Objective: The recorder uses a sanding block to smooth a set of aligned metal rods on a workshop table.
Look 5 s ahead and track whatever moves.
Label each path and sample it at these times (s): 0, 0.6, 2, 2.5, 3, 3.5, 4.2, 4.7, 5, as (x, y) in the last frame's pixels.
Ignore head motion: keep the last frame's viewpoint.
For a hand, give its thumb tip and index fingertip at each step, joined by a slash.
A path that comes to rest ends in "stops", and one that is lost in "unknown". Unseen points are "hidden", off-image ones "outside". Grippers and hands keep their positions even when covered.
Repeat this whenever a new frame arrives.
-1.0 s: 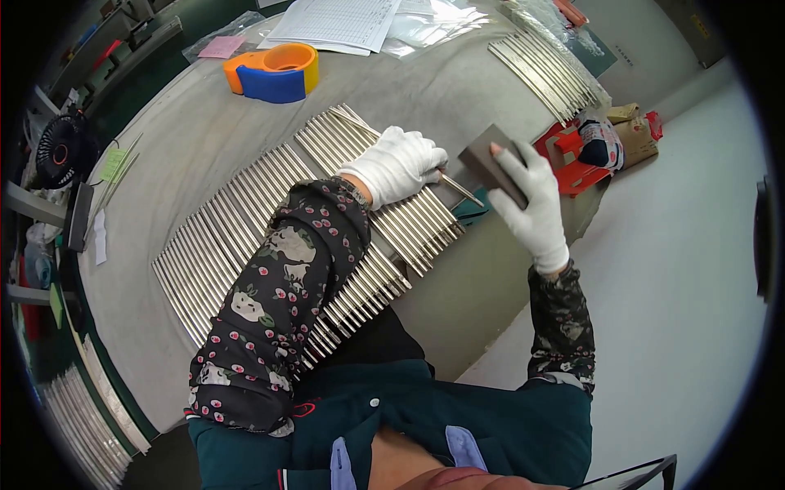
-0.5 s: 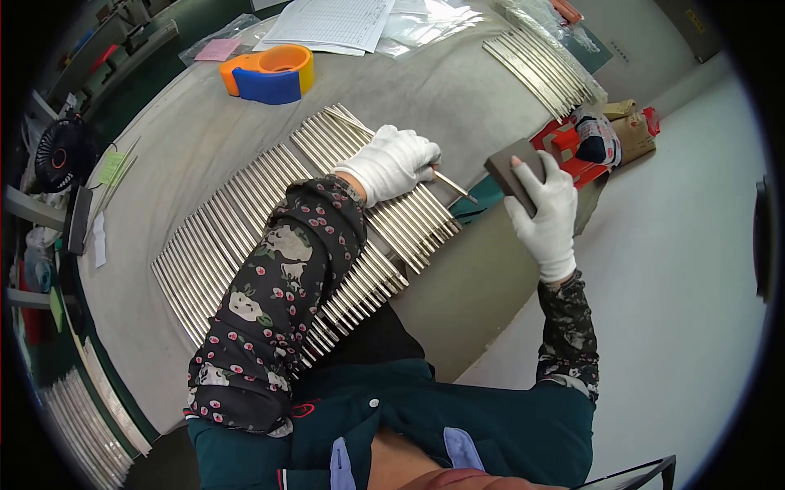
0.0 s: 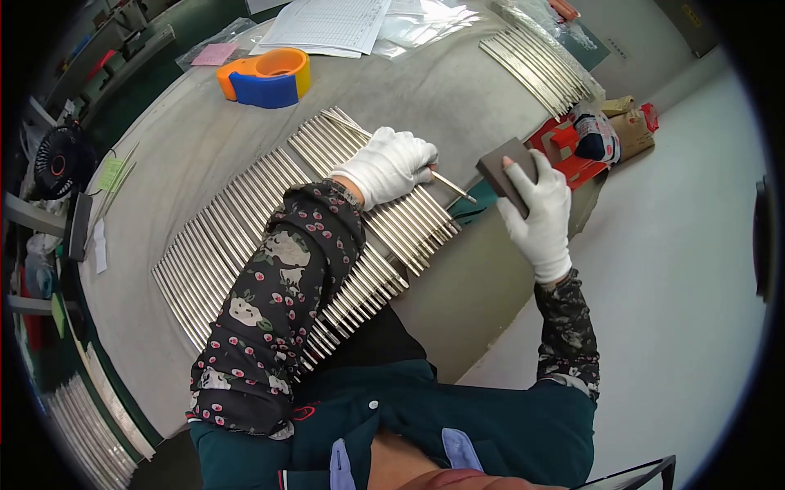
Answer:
dark sanding block: (510, 175) (484, 219) (524, 196) (487, 236) (518, 215) (503, 223) (490, 210) (471, 210) (478, 221)
left hand: (427, 171)/(420, 165) (425, 175)/(420, 170) (426, 177)/(421, 168) (414, 179)/(413, 171) (416, 179)/(412, 170) (402, 161)/(408, 144) (364, 176)/(373, 135) (370, 171)/(378, 133) (359, 190)/(369, 137)
right hand: (504, 202)/(508, 162) (486, 253)/(477, 213) (516, 217)/(526, 182) (482, 269)/(488, 225) (509, 232)/(518, 197) (495, 252)/(503, 209) (484, 237)/(491, 194) (466, 242)/(469, 197) (472, 251)/(478, 204)

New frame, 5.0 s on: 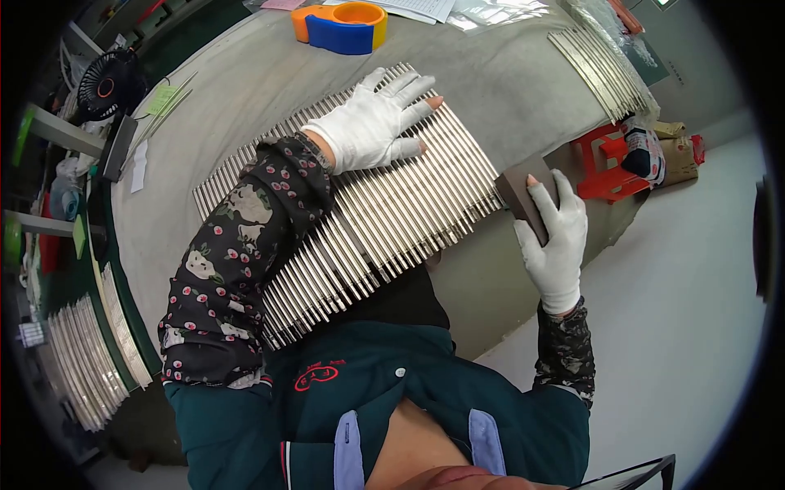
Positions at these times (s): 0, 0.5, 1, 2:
dark sanding block: (530, 196) (530, 116) (506, 106) (506, 106)
large set of aligned metal rods: (352, 202) (352, 202) (351, 201) (325, 204)
left hand: (419, 146)/(436, 99) (382, 160)/(393, 110) (317, 324)/(313, 251) (251, 176)/(229, 146)
right hand: (518, 225)/(532, 180) (520, 134)/(531, 98) (385, 245)/(363, 175) (278, 166)/(278, 111)

